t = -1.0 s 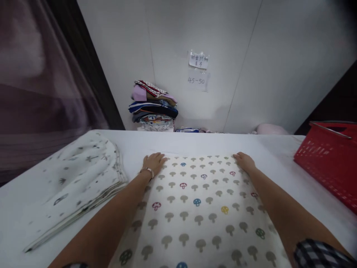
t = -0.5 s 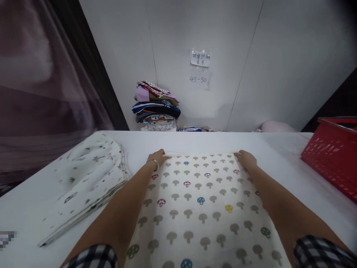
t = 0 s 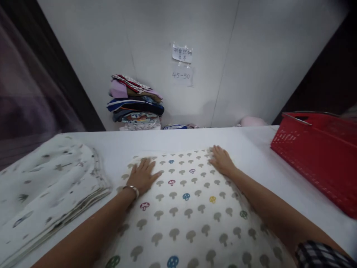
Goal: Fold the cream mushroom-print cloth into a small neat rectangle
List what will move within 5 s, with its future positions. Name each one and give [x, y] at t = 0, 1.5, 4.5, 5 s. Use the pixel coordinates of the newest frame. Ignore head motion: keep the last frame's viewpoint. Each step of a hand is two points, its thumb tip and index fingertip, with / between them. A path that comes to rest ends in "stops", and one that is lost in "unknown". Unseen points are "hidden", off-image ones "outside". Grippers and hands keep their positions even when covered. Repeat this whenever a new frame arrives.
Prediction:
cream mushroom-print cloth: [187, 205] [176, 218] [179, 219] [179, 217]
left hand: [159, 171]/[156, 160] outside/[130, 242] [107, 253]/[109, 234] [175, 224]/[170, 209]
right hand: [212, 157]/[213, 148] [254, 196]/[254, 195] [255, 206]/[247, 206] [261, 197]/[251, 194]

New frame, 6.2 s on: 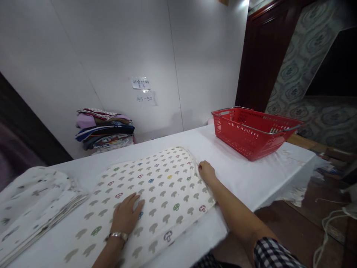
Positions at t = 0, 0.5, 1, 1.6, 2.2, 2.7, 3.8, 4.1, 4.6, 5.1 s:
cream mushroom-print cloth: [147, 195] [147, 195] [147, 195] [149, 196] [146, 196] [147, 195] [152, 205] [151, 204] [153, 199] [156, 197]
left hand: [142, 201]/[139, 196] [141, 201]/[139, 196] [141, 201]/[138, 197] [147, 189]/[144, 189] [191, 169]/[190, 171] [195, 167]/[194, 168] [124, 196]/[115, 192] [121, 196]/[112, 192] [126, 179]/[118, 176] [125, 175]/[116, 173]
right hand: [201, 167]/[199, 168] [197, 169]/[192, 166] [194, 172]/[189, 171] [197, 172]/[193, 163] [199, 167]/[198, 167] [196, 165]/[196, 164] [200, 165]/[200, 163] [201, 165]/[201, 166] [193, 160]/[192, 160] [192, 154]/[191, 154]

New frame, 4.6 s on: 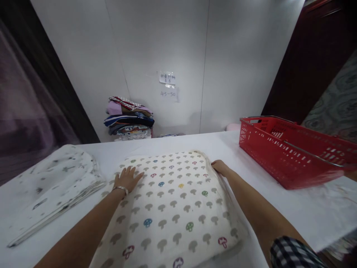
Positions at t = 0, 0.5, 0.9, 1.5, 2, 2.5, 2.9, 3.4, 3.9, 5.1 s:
cream mushroom-print cloth: [163, 201] [166, 198] [167, 198] [168, 198] [166, 197] [162, 199] [152, 199] [148, 209] stops
left hand: [141, 173]/[134, 167] [140, 168]/[132, 164] [140, 165]/[133, 161] [143, 165]/[137, 160] [143, 166]/[137, 161] unknown
right hand: [211, 168]/[210, 168] [210, 161]/[209, 160] [203, 156]/[203, 156] [202, 151]/[203, 152] [199, 147]/[200, 150] [213, 161]/[212, 167] [229, 201]/[228, 202] [232, 208]/[227, 215] [241, 218]/[235, 216] [241, 226]/[244, 227]

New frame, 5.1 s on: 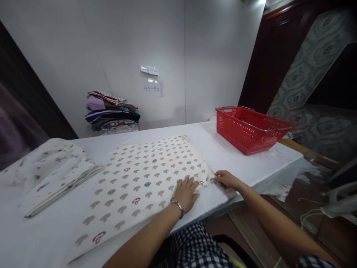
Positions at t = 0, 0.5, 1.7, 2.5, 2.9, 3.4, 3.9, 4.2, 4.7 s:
cream mushroom-print cloth: [145, 177] [145, 176] [147, 176] [147, 178] [151, 177] stops
left hand: [197, 193]/[198, 183] [207, 186]/[204, 181] [207, 181]/[208, 183] [188, 188]/[189, 183] [152, 185]/[150, 177] [147, 186]/[146, 178] [144, 186]/[144, 181] [131, 185]/[130, 180] [121, 191]/[120, 186]
right hand: [214, 178]/[216, 179] [212, 176]/[215, 180] [213, 171]/[215, 177] [216, 178]/[218, 179] [203, 159]/[202, 162] [199, 157]/[199, 158] [198, 157]/[200, 157] stops

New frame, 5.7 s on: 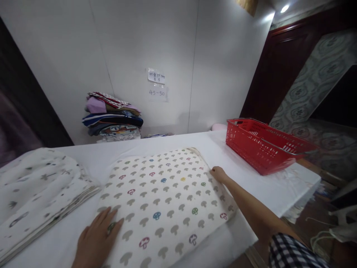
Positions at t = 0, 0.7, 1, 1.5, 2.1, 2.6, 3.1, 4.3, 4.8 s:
left hand: [117, 218]/[115, 210] [117, 219]/[114, 210] [117, 218]/[115, 209] [117, 218]/[116, 210] [117, 219]/[115, 210] [123, 214]/[120, 207] [135, 192]/[127, 184] [132, 185]/[122, 180] [129, 184]/[122, 180]
right hand: [211, 172]/[210, 173] [208, 174]/[208, 175] [210, 174]/[210, 175] [210, 173]/[209, 173] [212, 172]/[211, 172] [214, 172]/[212, 171] [214, 172]/[213, 168] [205, 163]/[205, 164] [207, 161]/[206, 162]

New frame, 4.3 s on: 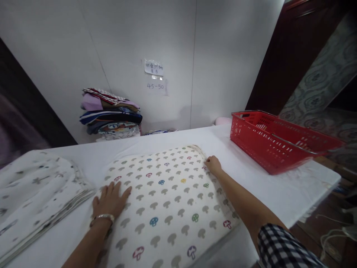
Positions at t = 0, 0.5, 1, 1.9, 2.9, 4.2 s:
left hand: [128, 188]/[118, 182] [124, 188]/[118, 183] [125, 189]/[117, 183] [125, 190]/[117, 184] [124, 192]/[116, 185] [127, 214]/[127, 202]
right hand: [206, 162]/[207, 163] [209, 160]/[208, 161] [205, 157]/[205, 158] [199, 152]/[200, 152] [195, 147]/[197, 147] [223, 203]/[217, 192]

